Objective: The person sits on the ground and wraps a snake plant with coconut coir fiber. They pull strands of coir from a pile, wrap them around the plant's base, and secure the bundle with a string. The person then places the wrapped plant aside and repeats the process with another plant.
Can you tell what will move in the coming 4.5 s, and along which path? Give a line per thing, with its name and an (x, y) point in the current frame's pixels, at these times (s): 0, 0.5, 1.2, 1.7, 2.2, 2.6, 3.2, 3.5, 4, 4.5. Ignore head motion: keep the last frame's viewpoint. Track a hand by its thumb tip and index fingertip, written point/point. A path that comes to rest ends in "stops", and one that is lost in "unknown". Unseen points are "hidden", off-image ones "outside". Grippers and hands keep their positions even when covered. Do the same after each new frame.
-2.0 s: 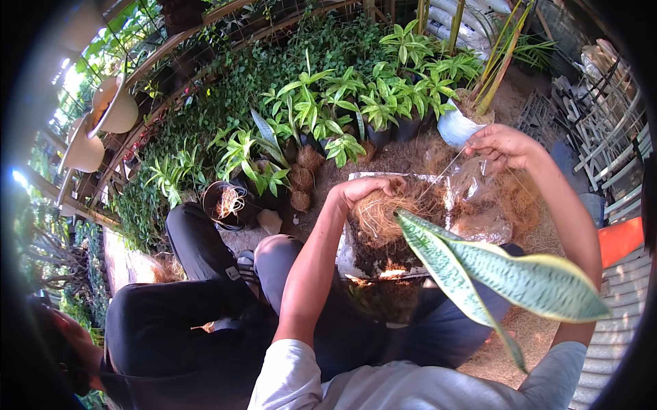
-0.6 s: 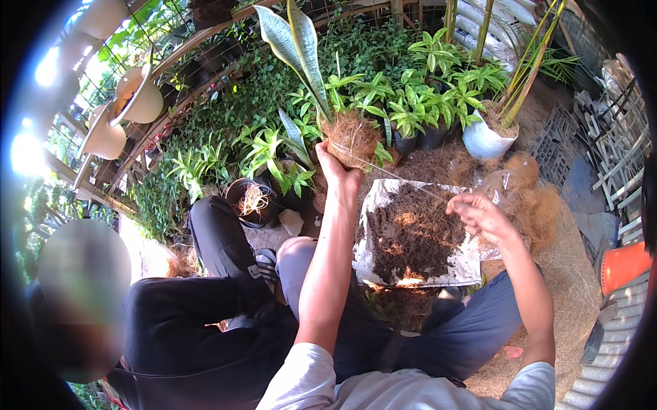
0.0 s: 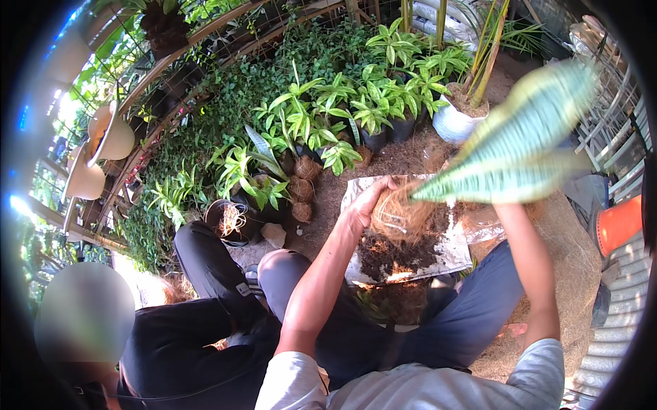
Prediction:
snake plant with coir-wrapped root ball: (416, 195) (399, 237) (356, 151) (347, 138) (343, 140) (366, 146) (381, 158) (388, 173) (366, 157) (357, 145)
thin white string: (406, 179) (435, 185) (397, 159) (404, 167) (404, 159) (485, 127) (482, 148) (545, 116) hidden hidden
left hand: (395, 183)/(413, 184) (393, 214)/(404, 211) (329, 149)/(330, 150) (320, 142)/(325, 145) (325, 146)/(318, 144) (349, 149)/(332, 149) (363, 159)/(348, 154) (376, 168)/(363, 158) (352, 155)/(338, 150) (341, 147)/(322, 146)
right hand: (459, 158)/(452, 163) (464, 145)/(464, 157) (442, 174)/(445, 176) (472, 178)/(472, 182) (457, 150)/(470, 108) (502, 91)/(519, 74) (563, 102)/(568, 93) (586, 88)/(582, 81) (572, 144)/(563, 156) (489, 165)/(485, 178)

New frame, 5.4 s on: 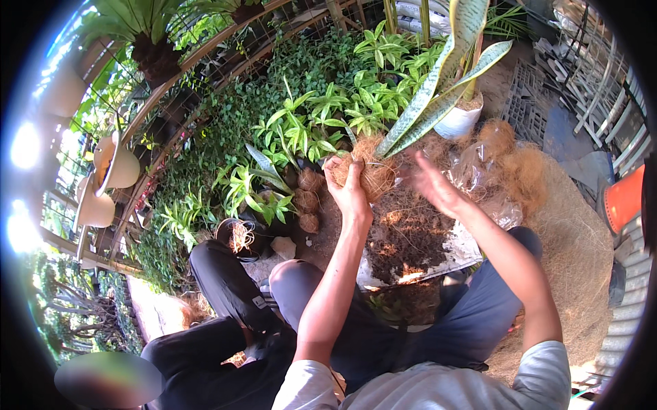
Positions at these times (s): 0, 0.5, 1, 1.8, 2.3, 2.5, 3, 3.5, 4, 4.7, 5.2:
snake plant with coir-wrapped root ball: (377, 158) (362, 158) (375, 164) (409, 162) (396, 167) (383, 159) (361, 157) (368, 162) (337, 171) (382, 177) (384, 182)
thin white string: hidden (387, 153) (385, 183) (414, 182) (405, 194) (401, 178) (387, 165) (369, 167) (352, 169) (408, 174) (410, 187)
left hand: (355, 163)/(341, 161) (343, 164)/(339, 161) (355, 165)/(371, 157) (401, 167)/(390, 160) (404, 183)/(383, 158) (385, 164)/(371, 144) (368, 160)/(343, 159) (375, 161)/(351, 145) (333, 157)/(338, 150) (396, 170)/(391, 169) (396, 173)/(392, 169)
right hand: (423, 155)/(412, 157) (421, 146)/(416, 155) (398, 174)/(400, 160) (419, 162)/(410, 158) (416, 172)/(415, 164) (398, 180)/(399, 160) (385, 196)/(385, 196) (394, 176)/(393, 176) (374, 208)/(368, 201) (409, 198)/(406, 191) (420, 170)/(417, 165)

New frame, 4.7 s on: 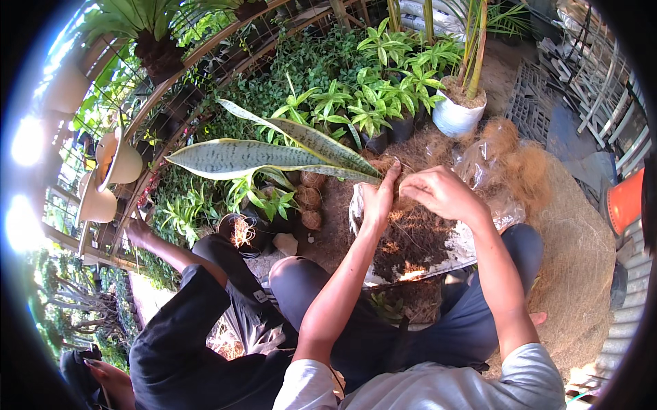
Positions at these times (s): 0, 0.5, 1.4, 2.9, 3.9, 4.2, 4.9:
snake plant with coir-wrapped root ball: (381, 174) (383, 179) (357, 168) (353, 169) (363, 168) (357, 173) (373, 174)
thin white string: (407, 170) (409, 183) (373, 176) (369, 172) (381, 162) (373, 169) (402, 177)
left hand: (395, 166)/(390, 166) (395, 170)/(391, 166) (345, 157)/(349, 159) (339, 157)/(348, 158) (345, 155)/(366, 150) (339, 160)/(354, 163) (363, 158)/(361, 163)
right hand: (407, 194)/(405, 187) (419, 166)/(416, 162) (380, 197)/(382, 196) (381, 193)/(380, 199) (388, 195)/(384, 193) (376, 206)/(376, 205) (425, 163)/(425, 169)

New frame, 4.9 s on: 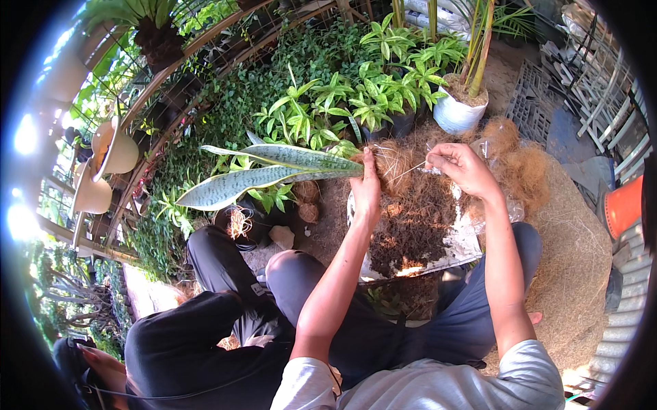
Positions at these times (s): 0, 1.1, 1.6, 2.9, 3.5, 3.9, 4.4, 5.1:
snake plant with coir-wrapped root ball: (376, 167) (338, 160) (368, 165) (369, 160) (377, 172) (381, 174) (383, 173) (416, 152)
thin white string: (407, 171) (354, 156) (384, 170) (383, 156) (400, 181) (395, 187) (398, 183) (402, 177)
left hand: (366, 150)/(364, 156) (320, 152)/(337, 143) (354, 151)/(354, 154) (348, 144)/(374, 137) (377, 154)/(378, 151) (377, 155)/(380, 149) (390, 157)/(392, 160) (375, 150)/(379, 150)
right hand: (430, 158)/(430, 164) (369, 208)/(368, 211) (397, 177)/(397, 182) (408, 170)/(400, 169) (420, 166)/(418, 172) (457, 130)/(452, 143) (385, 177)/(400, 145) (401, 165)/(418, 148)

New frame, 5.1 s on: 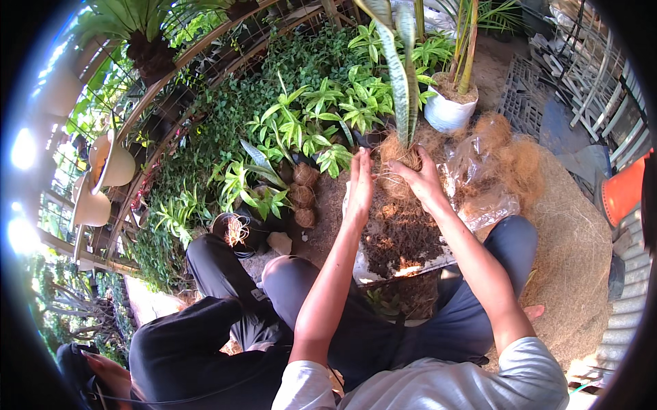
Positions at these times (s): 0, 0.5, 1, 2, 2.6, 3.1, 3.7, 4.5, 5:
snake plant with coir-wrapped root ball: (402, 153) (395, 159) (388, 169) (307, 183) (312, 181) stops
left hand: (362, 153)/(367, 153) (377, 166)/(378, 164) (361, 172)/(361, 171) (190, 212)/(195, 196) (217, 173)/(233, 157) (368, 163)/(364, 170) (394, 224)/(389, 211) stops
right hand: (389, 167)/(405, 149) (388, 164)/(410, 153) (375, 173)/(397, 163) (306, 188)/(311, 176) (339, 209)/(343, 201) (481, 132)/(479, 117) (489, 319)/(492, 318) (477, 318)/(483, 315) (502, 311)/(504, 307)

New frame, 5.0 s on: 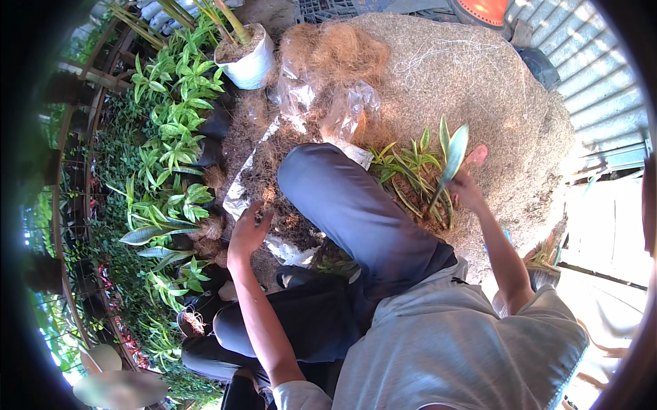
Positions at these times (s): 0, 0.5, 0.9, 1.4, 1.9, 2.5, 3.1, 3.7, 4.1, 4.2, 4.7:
bare snake plant cutting: (452, 164) outside (153, 151) (135, 180) (164, 159) (148, 198) (152, 201) (154, 203) (158, 203) (161, 198) (173, 192)
left hand: (269, 214)/(258, 204) (242, 192)/(231, 181) (219, 189)/(197, 182) (173, 210)/(178, 194) (166, 208)/(189, 182) (160, 221)/(164, 197) (165, 230)/(169, 203) (166, 230)/(168, 204) (168, 223)/(172, 199) (171, 221)/(176, 197) (181, 214)/(187, 192)
right hand: (444, 183)/(443, 178) (352, 16)/(354, 7) (146, 175)/(150, 165) (130, 188)/(144, 167) (161, 187)/(171, 182) (197, 142)/(208, 143) (280, 197)/(262, 181) (283, 199)/(266, 190) (262, 178)/(260, 164) (263, 167)/(265, 159) (293, 176)/(291, 152)

